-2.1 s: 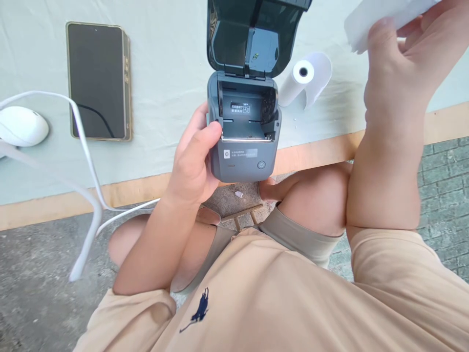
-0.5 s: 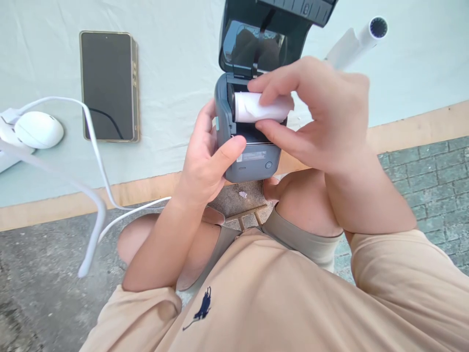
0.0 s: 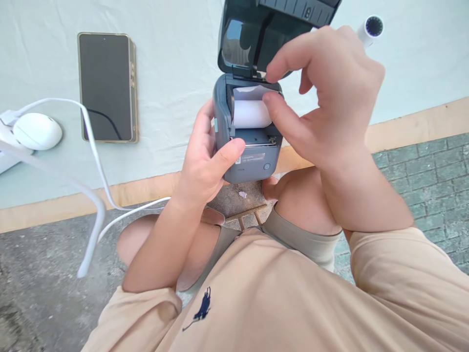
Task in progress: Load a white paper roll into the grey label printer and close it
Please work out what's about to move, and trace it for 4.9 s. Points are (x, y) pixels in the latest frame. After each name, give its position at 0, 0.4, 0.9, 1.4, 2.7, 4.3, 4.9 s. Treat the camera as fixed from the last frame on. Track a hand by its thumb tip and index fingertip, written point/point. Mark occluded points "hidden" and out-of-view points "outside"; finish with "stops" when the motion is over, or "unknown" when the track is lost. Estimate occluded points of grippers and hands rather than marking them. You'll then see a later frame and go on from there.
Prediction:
grey label printer: (248, 124) (242, 122) (231, 118) (245, 119) (234, 122) (245, 123) (247, 123)
white paper roll with narrow core: (251, 110) (239, 114) (234, 118) (249, 128) hidden (343, 52) (311, 83)
white paper roll with wide black core: (368, 33) (368, 33) (368, 33) (368, 33) (368, 33) hidden (354, 41)
left hand: (245, 137)/(236, 100) (218, 119)/(227, 99) (228, 138)/(213, 101) (248, 166)/(210, 82) (174, 101)/(220, 105) (223, 112)/(234, 103) (226, 117)/(235, 103)
right hand: (277, 98)/(271, 83) (274, 124)/(253, 124) (244, 151)/(239, 101) (292, 81)/(280, 27) (258, 155)/(240, 45) (309, 76)/(329, 41) (337, 70)/(348, 24)

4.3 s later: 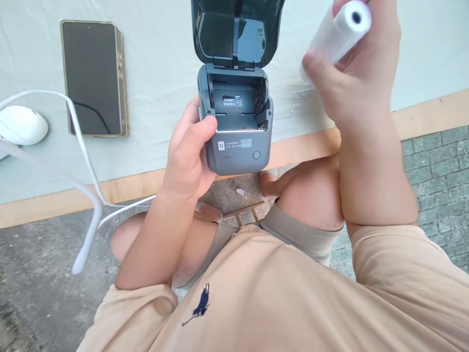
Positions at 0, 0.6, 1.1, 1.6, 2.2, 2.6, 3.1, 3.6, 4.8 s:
white paper roll with narrow core: (336, 41) (306, 73) stops
white paper roll with wide black core: hidden (348, 33) (261, 87) (250, 103) (243, 104) (225, 115) (231, 116) hidden (237, 118)
left hand: (212, 103)/(224, 94) (215, 108)/(224, 93) (224, 112)/(226, 93) (228, 119)/(230, 94) (228, 120)/(232, 96) (201, 111)/(223, 98) (234, 144)/(216, 92) (226, 154)/(185, 61) (180, 100)/(218, 87)
right hand: (302, 67)/(322, 29) (332, 63)/(342, 13) (265, 113)/(271, 78) (259, 115)/(254, 104) (239, 125)/(239, 103) (243, 145)/(231, 132) (262, 103)/(265, 27) (249, 121)/(246, 36) unknown

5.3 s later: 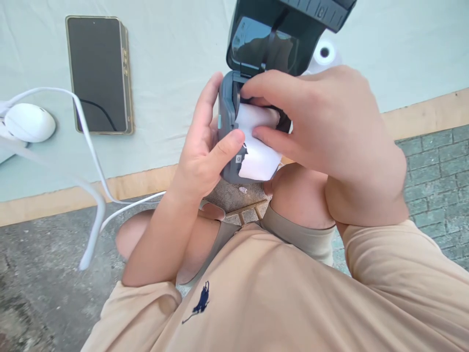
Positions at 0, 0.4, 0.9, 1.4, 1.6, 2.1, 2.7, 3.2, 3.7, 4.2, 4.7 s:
grey label printer: (253, 123) (249, 121) (250, 114) (250, 113) (251, 114) (248, 115) (250, 117) (250, 117) (240, 113) stops
white paper roll with narrow core: (320, 59) (320, 59) (320, 59) (307, 67) (305, 64) hidden hidden (258, 99) (240, 104) (250, 103) (247, 108)
white paper roll with wide black core: (256, 119) (313, 84) (376, 45) (384, 47) stops
left hand: (241, 132)/(230, 75) (228, 118)/(230, 76) (229, 112)/(231, 67) (230, 109)/(231, 67) (228, 108)/(231, 68) (225, 112)/(228, 70) (232, 117)/(222, 70) (239, 119)/(223, 69) (232, 112)/(226, 74) (234, 116)/(216, 68) (238, 139)/(218, 73)

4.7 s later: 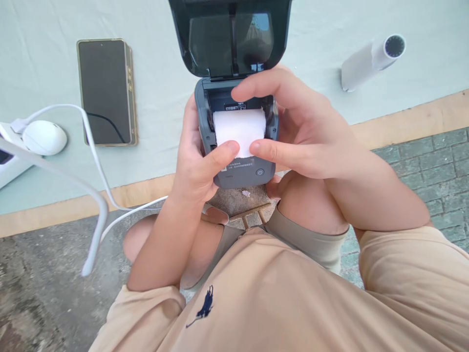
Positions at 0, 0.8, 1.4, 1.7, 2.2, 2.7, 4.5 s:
grey label printer: (237, 127) (228, 126) (229, 125) (233, 125) (237, 123) (237, 131) (251, 127)
left hand: (235, 150)/(215, 87) (231, 155)/(198, 79) (229, 151)/(202, 81) (239, 158)/(209, 82) (237, 170)/(212, 89) (232, 165)/(203, 83) unknown
right hand: (256, 149)/(235, 99) (239, 150)/(231, 62) (243, 150)/(232, 68) (250, 137)/(260, 57) (275, 101)/(268, 44) (256, 131)/(241, 73) (257, 120)/(257, 76)

